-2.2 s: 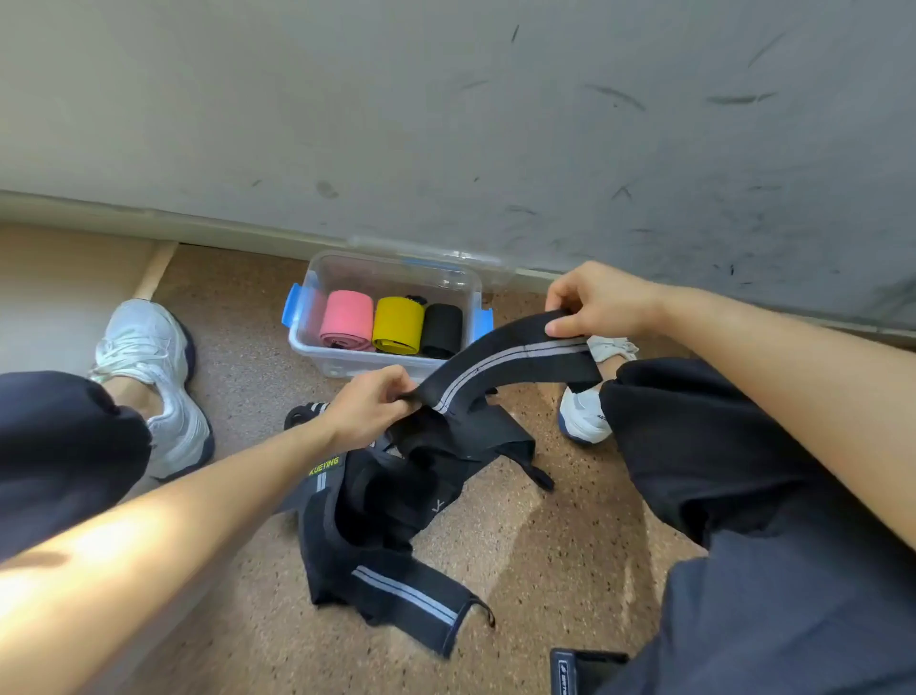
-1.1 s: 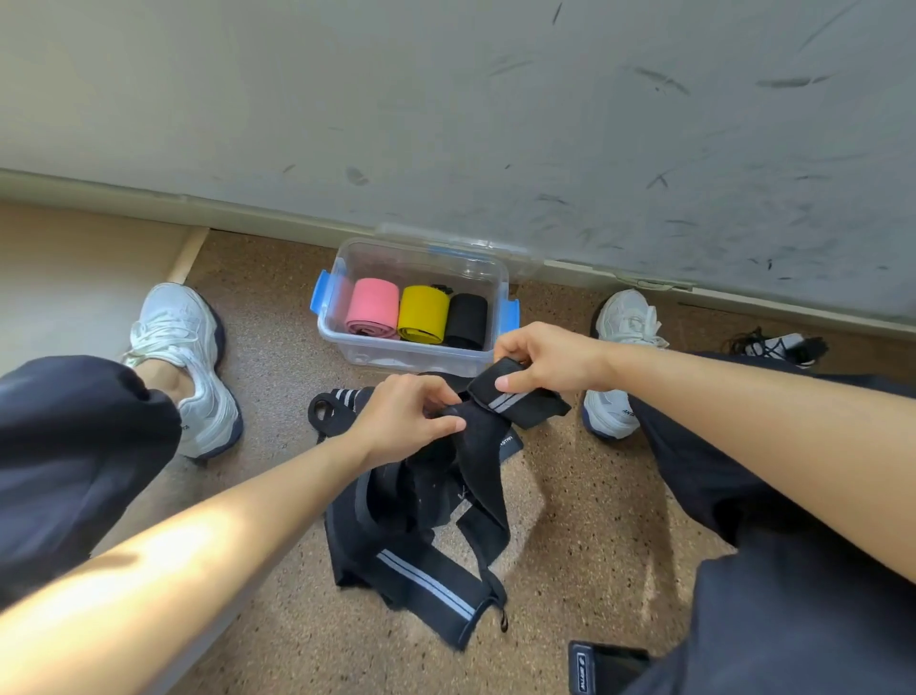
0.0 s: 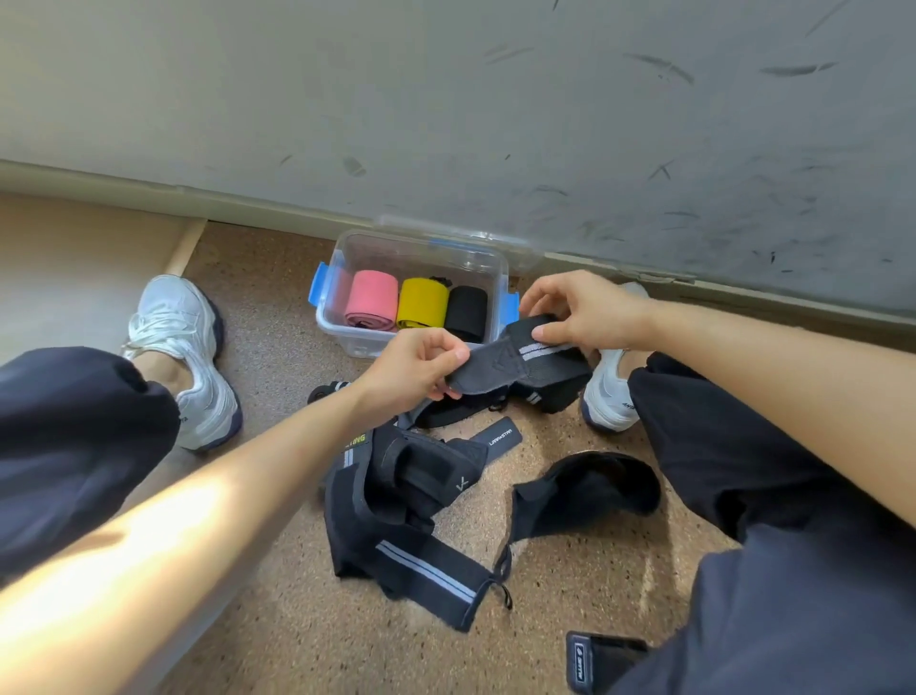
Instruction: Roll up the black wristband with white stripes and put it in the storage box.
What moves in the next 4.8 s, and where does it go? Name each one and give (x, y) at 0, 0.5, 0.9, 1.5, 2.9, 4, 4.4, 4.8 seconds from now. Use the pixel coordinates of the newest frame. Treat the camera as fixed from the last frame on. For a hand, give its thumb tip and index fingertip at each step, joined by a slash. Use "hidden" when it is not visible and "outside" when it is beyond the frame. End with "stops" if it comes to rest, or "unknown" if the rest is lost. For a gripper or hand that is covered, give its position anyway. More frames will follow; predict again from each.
black wristband with two pale stripes and white logo: (537, 365) (454, 392) (480, 381) (488, 394) (475, 404) (471, 421) (479, 393) (477, 396)
black wristband with two pale stripes and yellow lettering: (386, 547) (386, 547) (374, 541) (377, 515) (320, 447) (289, 444) (286, 449) (239, 467)
left hand: (463, 351)/(465, 363) (413, 345)/(425, 346) (364, 448)/(333, 465) (373, 461)/(356, 429) (372, 391)/(352, 382) (302, 375)/(302, 378) (295, 360)/(296, 360) (253, 378)/(255, 383)
right hand: (530, 334)/(521, 317) (438, 363)/(426, 346) (456, 334)/(477, 351) (447, 354)/(447, 363) (411, 407)/(419, 416) (409, 407)/(420, 406) (337, 433)/(348, 434) (311, 430)/(322, 434)

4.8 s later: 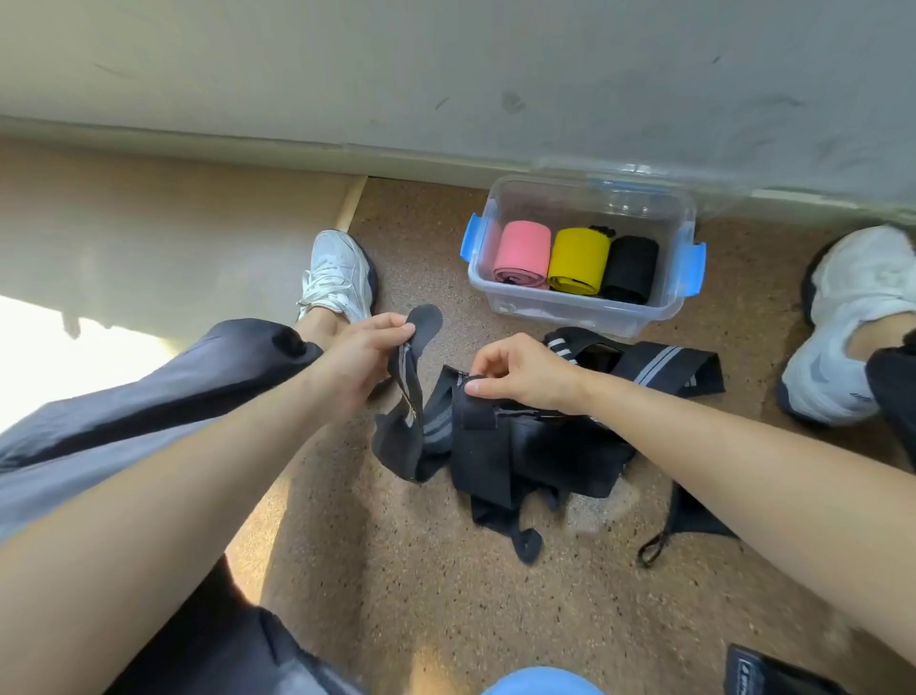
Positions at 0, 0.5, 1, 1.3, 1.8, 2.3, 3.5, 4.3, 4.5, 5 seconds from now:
black wristband with two pale stripes and white logo: (651, 370) (635, 387) (710, 313) (862, 326) (779, 315) (757, 296) (814, 286) (790, 304) (800, 303) (789, 303)
black wristband with two pale stripes and yellow lettering: (408, 423) (459, 397) (529, 330) (575, 284) (669, 240) (620, 230) (627, 286) stops
left hand: (414, 334)/(416, 339) (483, 329)/(489, 340) (498, 327)/(507, 330) (614, 223)/(626, 231) (742, 193)/(699, 211) (685, 199)/(664, 196) (682, 217)/(678, 259) (657, 271)/(660, 261) (724, 231)/(651, 260) (701, 292)/(673, 262)
right hand: (466, 389)/(476, 394) (495, 326)/(502, 332) (668, 246)/(680, 259) (755, 208)/(782, 218) (745, 193)/(752, 201) (737, 232)/(751, 232) (722, 228)/(724, 229) (716, 254)/(723, 249) (713, 245)/(726, 251) (705, 237)/(729, 239)

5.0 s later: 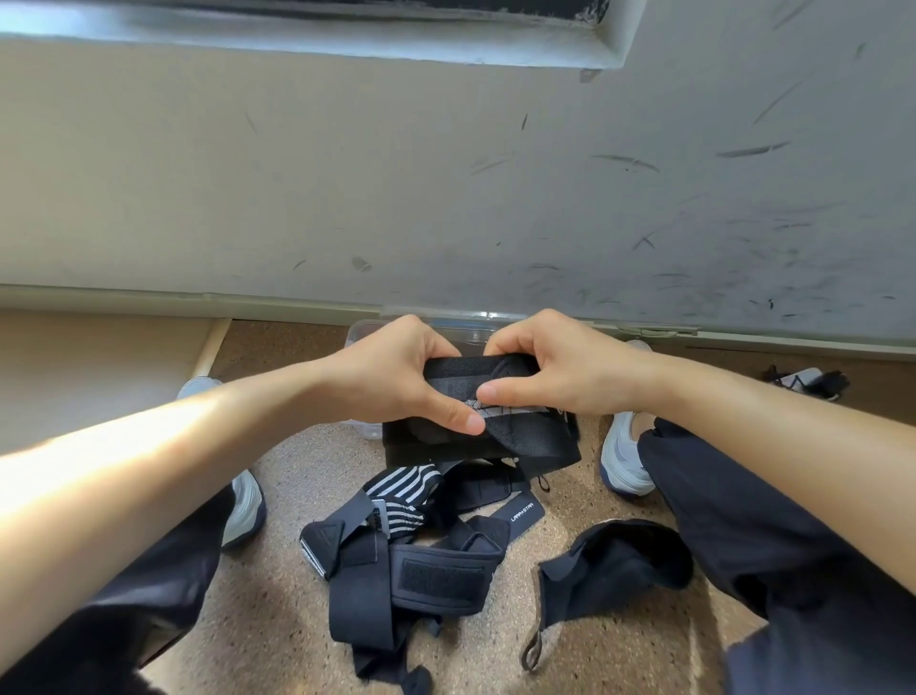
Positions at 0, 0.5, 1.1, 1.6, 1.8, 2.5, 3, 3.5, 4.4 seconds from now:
black wristband with two pale stripes and white logo: (532, 433) (589, 427) (528, 463) (550, 435) (559, 432) (554, 433) (548, 440) (542, 443) (541, 455)
black wristband with two pale stripes and yellow lettering: (426, 430) (455, 416) (477, 400) (489, 347) (502, 316) (511, 323) (517, 329) (517, 336) (522, 340)
left hand: (480, 431)/(459, 411) (424, 427)/(429, 417) (446, 404)/(445, 393) (487, 322)/(485, 326) (484, 286)/(491, 290) (502, 273)/(503, 259) (510, 270)/(515, 287) (504, 289)/(513, 272) (512, 277)/(517, 278)
right hand: (476, 392)/(492, 391) (568, 394)/(583, 387) (542, 374)/(571, 373) (508, 350)/(498, 328) (490, 346)/(506, 296) (539, 276)/(525, 266) (550, 274)/(534, 261) (539, 292)/(536, 268) (545, 294)/(538, 271)

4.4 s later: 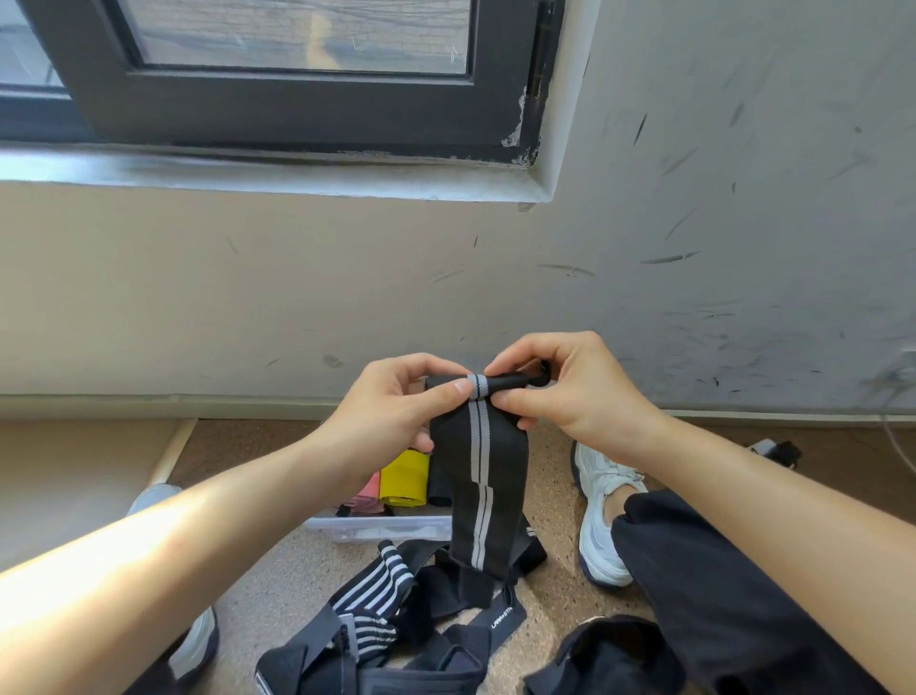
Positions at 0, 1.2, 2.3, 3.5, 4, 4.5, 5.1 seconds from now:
black wristband with two pale stripes and white logo: (504, 559) (508, 554) (491, 570) (467, 569) (465, 572) (471, 557) (454, 538)
black wristband with two pale stripes and yellow lettering: (479, 441) (467, 433) (470, 429) (467, 430) (467, 422) (469, 411) (462, 400)
left hand: (466, 384)/(471, 384) (455, 387)/(461, 371) (464, 388)/(458, 365) (463, 408)/(459, 366) (459, 379)/(466, 386) (464, 398)/(461, 360) (457, 380)/(462, 381)
right hand: (498, 398)/(489, 378) (483, 383)/(471, 360) (493, 351)/(468, 370) (485, 368)/(463, 384) (481, 402)/(475, 363) (486, 362)/(462, 381) (486, 409)/(469, 356)

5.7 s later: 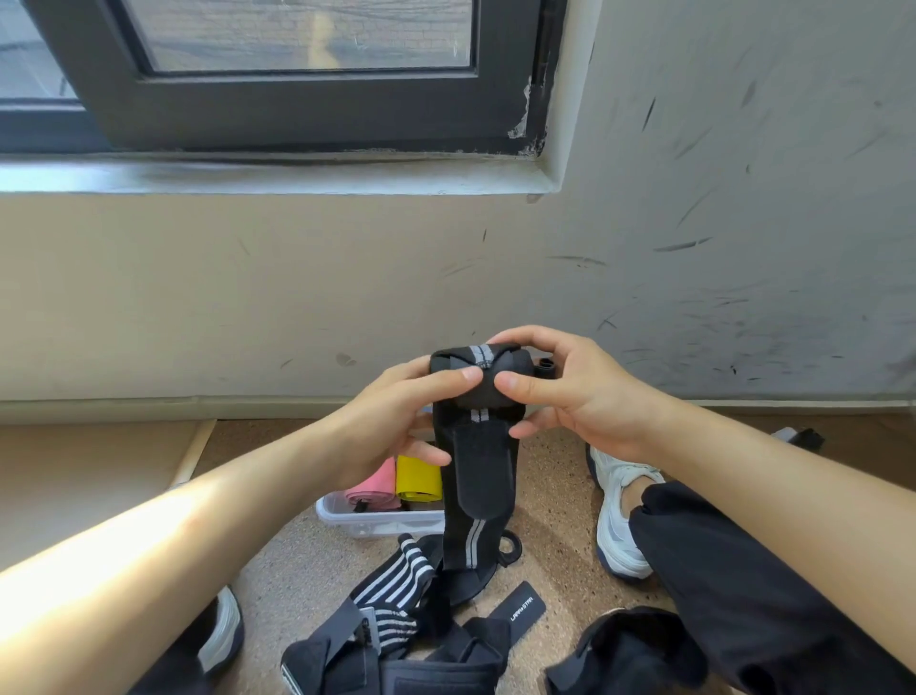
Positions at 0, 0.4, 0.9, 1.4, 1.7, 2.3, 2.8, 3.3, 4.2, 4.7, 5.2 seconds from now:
black wristband with two pale stripes and white logo: (475, 502) (464, 497) (476, 483) (470, 457) (470, 435) (475, 427) (477, 423) (471, 411) (472, 406) (473, 387) (465, 401)
black wristband with two pale stripes and yellow lettering: (481, 375) (475, 378) (478, 383) (474, 385) (472, 382) (474, 384) (475, 380) (476, 375) (471, 380) (473, 378) (465, 401)
left hand: (478, 379)/(491, 369) (478, 379)/(477, 373) (480, 425)/(475, 357) (482, 400)/(474, 372) (479, 413)/(467, 354) (469, 370)/(478, 371) (482, 416)/(472, 348) (468, 372)/(472, 362) (467, 361)/(470, 357) (467, 417)/(464, 343) (463, 400)/(459, 373)
right hand: (503, 383)/(485, 352) (489, 403)/(482, 351) (498, 375)/(477, 376) (490, 401)/(480, 356) (496, 367)/(470, 373) (497, 403)/(487, 352) (496, 368)/(473, 364) (494, 403)/(484, 341) (487, 408)/(478, 342) (494, 365)/(473, 370) (493, 424)/(474, 370)

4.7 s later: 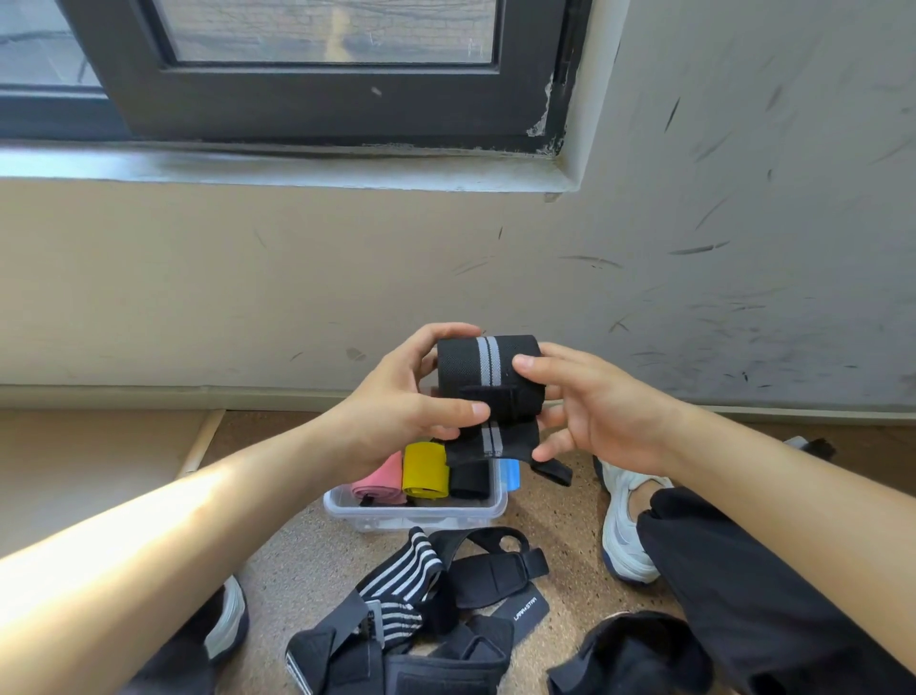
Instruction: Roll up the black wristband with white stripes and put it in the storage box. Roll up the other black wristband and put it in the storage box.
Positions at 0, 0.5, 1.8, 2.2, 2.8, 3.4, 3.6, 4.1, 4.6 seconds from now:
black wristband with two pale stripes and white logo: (490, 384) (481, 398) (378, 488) (376, 493) stops
black wristband with two pale stripes and yellow lettering: (490, 375) (481, 398) (378, 488) (376, 493) stops
black wristband with many white stripes: (392, 590) (392, 590) (392, 590) (392, 590) (392, 590) (392, 590) (380, 606) (325, 599) (320, 588)
black wrist brace with velcro patch and thumb hole: (444, 675) (444, 675) (444, 675) (444, 675) (444, 675) (444, 675) (444, 675) (425, 687) (443, 613)
black wrist brace with lettered strap: (494, 577) (494, 577) (494, 577) (494, 577) (494, 577) (494, 577) (494, 577) (475, 573) (487, 560)
left hand: (483, 414)/(481, 339) (480, 396)/(474, 370) (362, 509)/(330, 467) (363, 511)/(331, 469) (362, 513)/(332, 473) (383, 620)/(374, 575) (355, 629)/(354, 615) (305, 610)/(299, 608) (401, 630)/(402, 589)
right hand: (512, 363)/(489, 367) (509, 422)/(490, 367) (387, 506)/(376, 474) (395, 495)/(367, 478) (395, 498)/(379, 482) (449, 587)/(430, 554) (455, 622)/(419, 568) (462, 659)/(451, 648) (485, 557)/(487, 572)

